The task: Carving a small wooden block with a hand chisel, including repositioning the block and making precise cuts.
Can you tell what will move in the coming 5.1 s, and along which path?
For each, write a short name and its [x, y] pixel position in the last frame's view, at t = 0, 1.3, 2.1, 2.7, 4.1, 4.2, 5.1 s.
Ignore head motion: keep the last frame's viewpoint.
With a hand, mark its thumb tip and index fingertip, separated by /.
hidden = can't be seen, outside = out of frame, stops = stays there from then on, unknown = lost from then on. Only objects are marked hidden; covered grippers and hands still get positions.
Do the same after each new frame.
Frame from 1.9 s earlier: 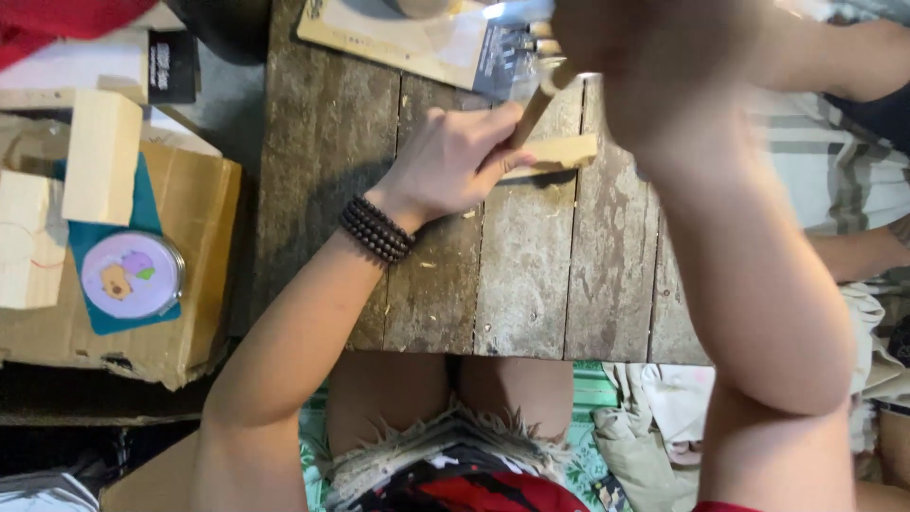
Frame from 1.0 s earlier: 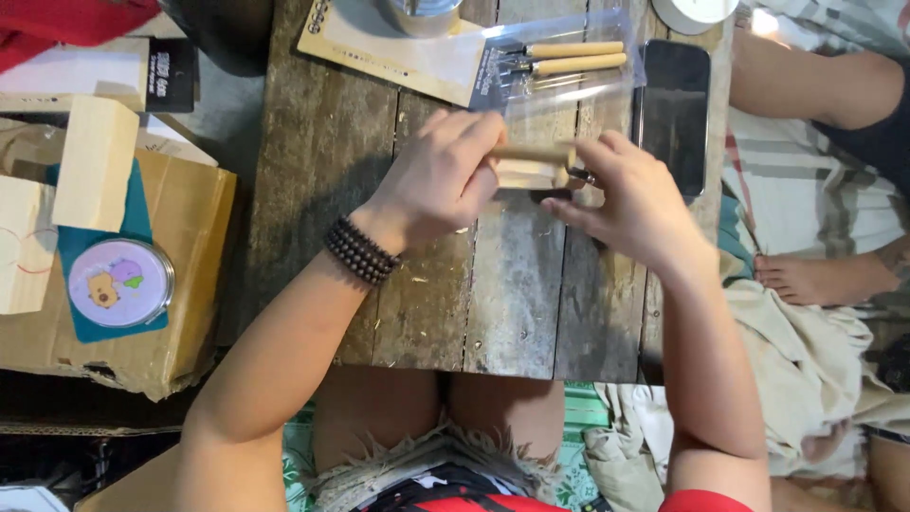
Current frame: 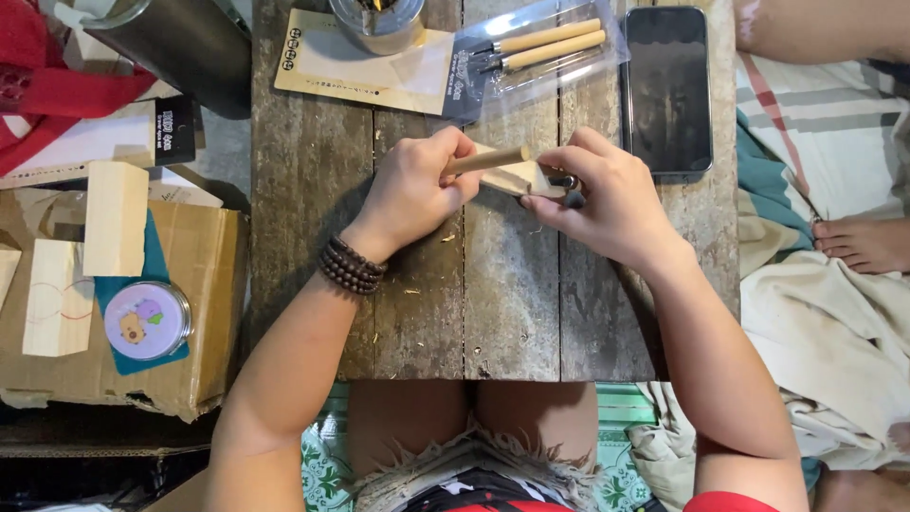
wooden-handled carving chisel: [481, 161] [462, 167] [438, 155] [424, 139] [432, 146] [442, 156] [418, 145]
left hand: [476, 173]/[471, 169] [499, 185]/[484, 175] [491, 155]/[478, 171] [464, 134]/[461, 142] [475, 146]/[471, 150] [486, 154]/[484, 156] [464, 141]/[462, 142]

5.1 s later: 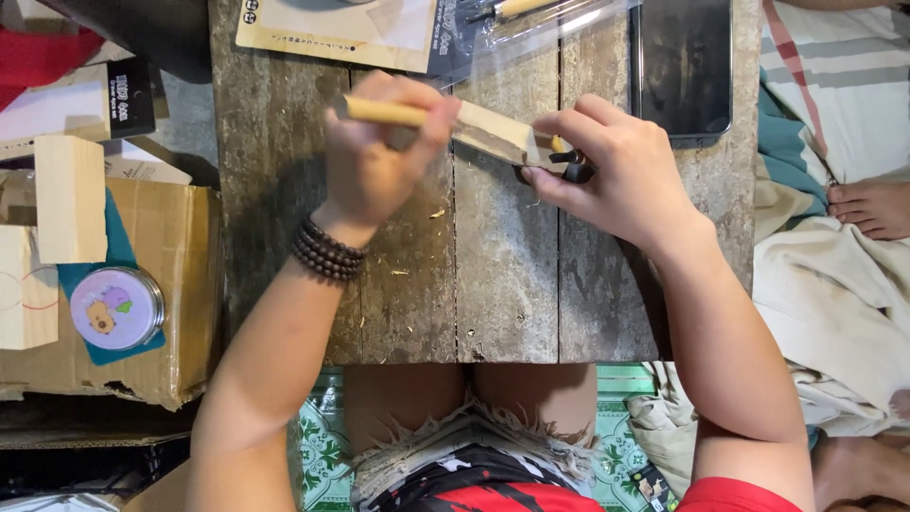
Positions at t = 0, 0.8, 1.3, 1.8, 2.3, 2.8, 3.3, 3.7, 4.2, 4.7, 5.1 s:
small wooden block being carved: [489, 131] [492, 132] [501, 137] [500, 130] [515, 135] [526, 126] [530, 125] [539, 123] [547, 130] stops
wooden-handled carving chisel: [398, 114] [412, 109] [437, 125] [452, 135] [484, 149] [502, 132] [506, 121] [514, 111] [514, 118] [524, 120] [519, 134]
wooden-handled carving tool with dark metal tip: [564, 156] [566, 153] [565, 153] [564, 152] [566, 151] [571, 134] [572, 131] [590, 122] [585, 107] [572, 69] outside
left hand: [450, 107]/[449, 109] [465, 107]/[465, 113] [481, 130]/[484, 130] [505, 136]/[500, 139] [531, 159]/[513, 135] [528, 154]/[517, 137] [534, 147]/[519, 124] [535, 139]/[517, 115] [532, 138]/[518, 108] [543, 149]/[517, 119] [547, 148]/[519, 122]
right hand: [536, 171]/[540, 136] [532, 171]/[538, 134] [535, 174]/[536, 132] [530, 171]/[535, 130] [532, 170]/[532, 123] [539, 159]/[549, 115] [544, 152]/[561, 116] [551, 140]/[572, 111] [599, 48]/[626, 59] outside/[716, 19] outside

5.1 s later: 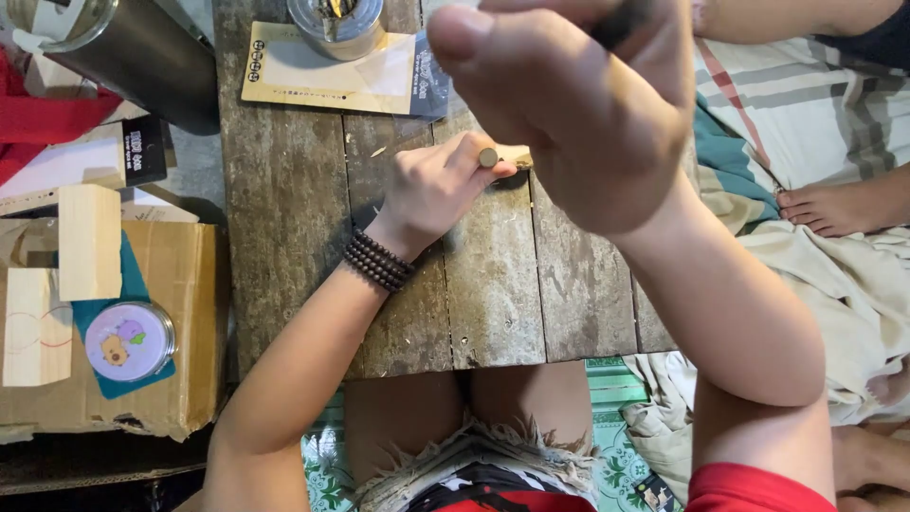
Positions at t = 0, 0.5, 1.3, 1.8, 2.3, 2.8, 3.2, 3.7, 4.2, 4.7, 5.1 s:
wooden-handled carving chisel: [488, 159] [485, 151] [482, 139] [479, 152] [484, 150] [488, 148] [476, 142] [481, 168] [472, 136] [465, 147] [485, 165]
wooden-handled carving tool with dark metal tip: [620, 23] [629, 24] [638, 26] [559, 147] [554, 143] [549, 139] [544, 136] [558, 164] stops
left hand: [512, 170]/[488, 150] [470, 162]/[465, 180] [508, 166]/[487, 150] [505, 165]/[491, 153] [504, 160]/[487, 160] [497, 161]/[481, 153] [503, 162]/[489, 143] [507, 170]/[490, 154] [499, 156]/[485, 148] [497, 161]/[484, 150] [508, 172]/[491, 163]
right hand: [473, 42]/[451, 48] [411, 89]/[426, 100] [565, 33]/[608, 81] [527, 169]/[523, 142] [525, 84]/[487, 41] [479, 76]/[444, 45] [518, 153]/[521, 118] [516, 173]/[520, 143] [509, 178]/[521, 147] [509, 176]/[515, 142] [509, 176]/[513, 146]

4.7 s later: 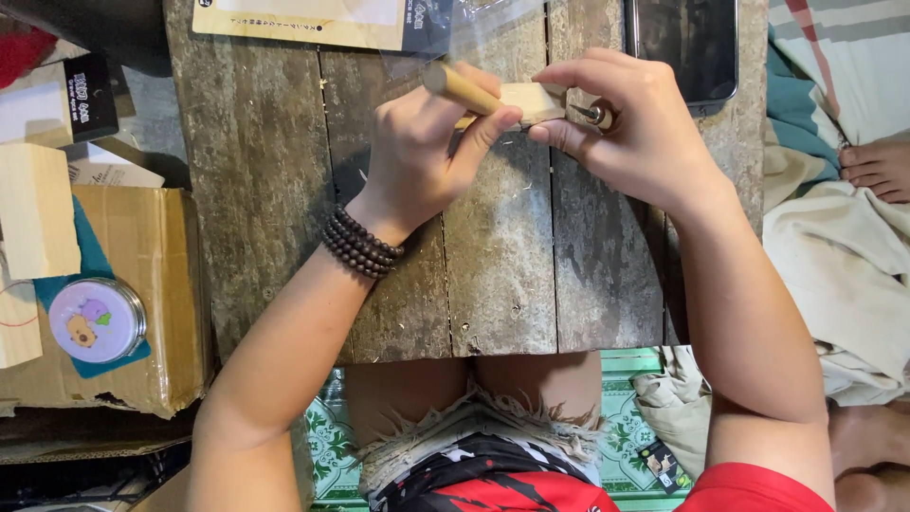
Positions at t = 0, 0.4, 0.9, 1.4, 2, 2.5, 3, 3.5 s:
small wooden block being carved: [518, 102] [522, 107] [505, 106] [501, 109] [502, 109] [499, 106] [494, 106] [502, 54]
wooden-handled carving chisel: [471, 94] [495, 119] [464, 105] [425, 117] [441, 148] [430, 139] [386, 126] [392, 127]
wooden-handled carving tool with dark metal tip: [594, 115] [593, 119] [590, 122] [587, 123] [590, 121] [592, 121] [592, 118] [590, 157]
left hand: [512, 113]/[496, 97] [525, 130]/[504, 116] [493, 114]/[478, 119] [469, 121]/[461, 117] [482, 144]/[486, 135] [470, 131]/[476, 126] [436, 122]/[440, 122] [458, 92]/[443, 54]
right hand: [526, 131]/[537, 85] [527, 131]/[534, 91] [524, 133]/[529, 84] [523, 137]/[529, 88] [522, 138]/[529, 90] [523, 139]/[531, 89] [524, 138]/[531, 90] [507, 130]/[556, 88]

